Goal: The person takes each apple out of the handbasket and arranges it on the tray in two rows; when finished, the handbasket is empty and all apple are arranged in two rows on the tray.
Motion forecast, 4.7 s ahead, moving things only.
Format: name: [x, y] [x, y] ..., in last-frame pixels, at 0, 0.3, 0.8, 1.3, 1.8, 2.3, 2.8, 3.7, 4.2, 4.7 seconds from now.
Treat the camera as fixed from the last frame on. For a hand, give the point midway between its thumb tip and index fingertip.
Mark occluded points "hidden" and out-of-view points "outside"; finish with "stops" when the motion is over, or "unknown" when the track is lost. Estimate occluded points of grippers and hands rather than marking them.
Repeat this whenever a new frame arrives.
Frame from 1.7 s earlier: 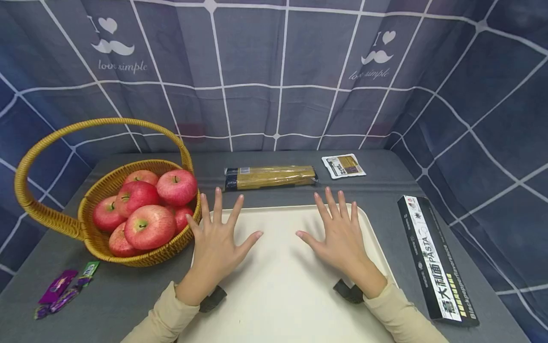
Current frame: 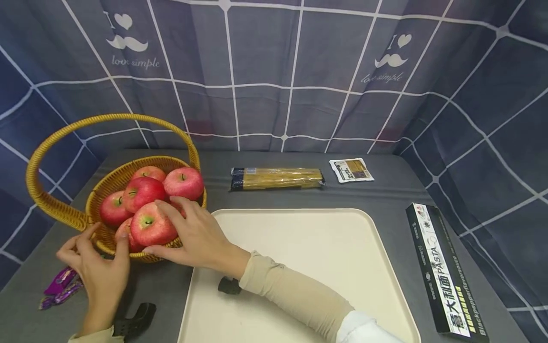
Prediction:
red apple: [153, 224] [150, 225] [167, 220] [213, 222] [216, 228] stops
pinkish red apple: [184, 185] [184, 185] [184, 185] [184, 185] [184, 185] [180, 186] [185, 190] [266, 226] stops
right hand: [148, 230] [127, 228] [147, 226] [195, 226] [199, 230] [166, 181] [174, 188] [256, 231] [224, 214] [145, 201]

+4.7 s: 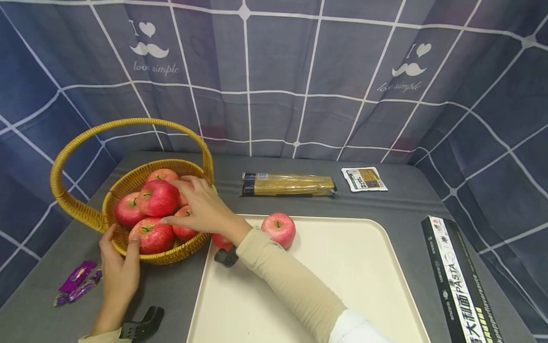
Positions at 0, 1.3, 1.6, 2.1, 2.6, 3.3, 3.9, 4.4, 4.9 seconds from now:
red apple: [159, 198] [292, 200] [321, 228] [323, 235] stops
red apple: [186, 224] [186, 224] [186, 224] [186, 224] [186, 224] [184, 222] [181, 221] [210, 209] [338, 206]
right hand: [160, 203] [284, 204] [317, 231] [321, 233] [251, 208] [167, 223] [169, 221] [199, 214] [329, 209]

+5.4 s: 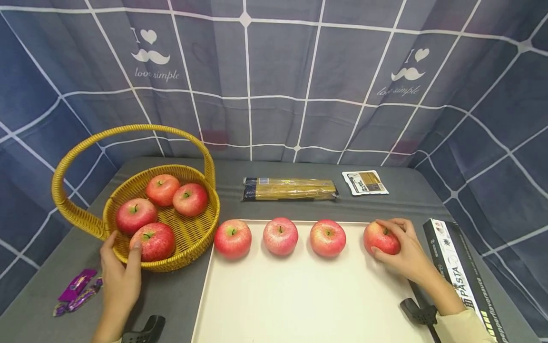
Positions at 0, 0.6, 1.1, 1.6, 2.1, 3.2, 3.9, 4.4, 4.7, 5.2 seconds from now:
speckled red apple: [153, 242] [153, 242] [153, 242] [150, 242] [152, 243] [223, 318] [225, 323] stops
red apple: [190, 199] [190, 199] [190, 199] [190, 199] [190, 199] [190, 199] [190, 199] [190, 199] [189, 200] [177, 216]
right hand: [376, 239] [334, 220] [188, 228] [137, 241] [138, 247] [220, 332] [217, 278] [177, 178] [172, 170] [162, 211]

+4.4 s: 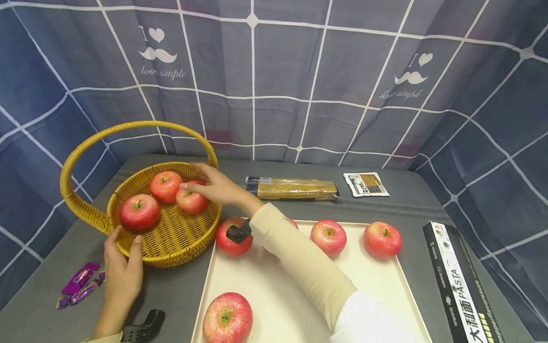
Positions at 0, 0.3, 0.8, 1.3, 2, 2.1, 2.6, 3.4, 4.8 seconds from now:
red apple: [193, 198] [192, 197] [181, 213] [186, 187] [271, 279] [282, 296] [285, 323] [273, 322] [273, 322]
right hand: [182, 175] [177, 167] [166, 207] [174, 185] [262, 283] [274, 302] [278, 332] [262, 278] [125, 205]

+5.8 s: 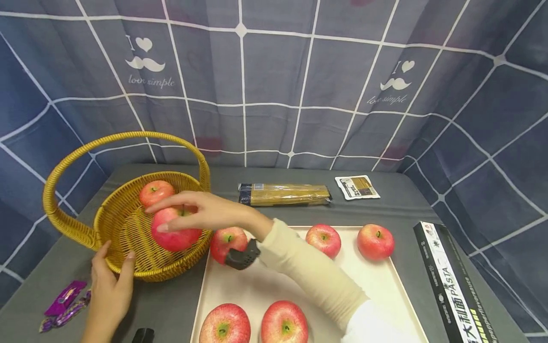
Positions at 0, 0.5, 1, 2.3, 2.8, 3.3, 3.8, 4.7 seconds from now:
red apple: [176, 228] [323, 284] [349, 322] [350, 331] stops
orange-red apple: [157, 195] [157, 195] [157, 195] [157, 195] [157, 195] [157, 195] [159, 197] [139, 248]
right hand: [154, 224] [304, 287] [333, 327] [313, 249] [210, 209] [169, 183] [160, 184] [123, 245]

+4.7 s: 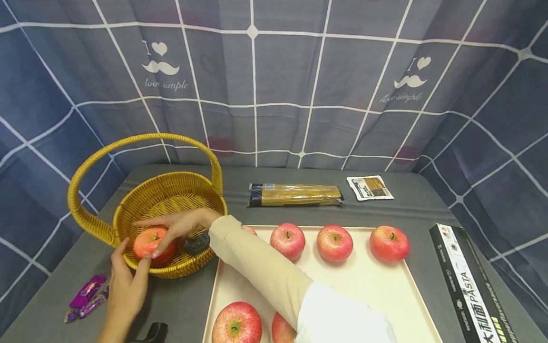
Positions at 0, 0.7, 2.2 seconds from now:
orange-red apple: [154, 245] [200, 232] [426, 329]
right hand: [140, 242] [180, 241] [415, 328]

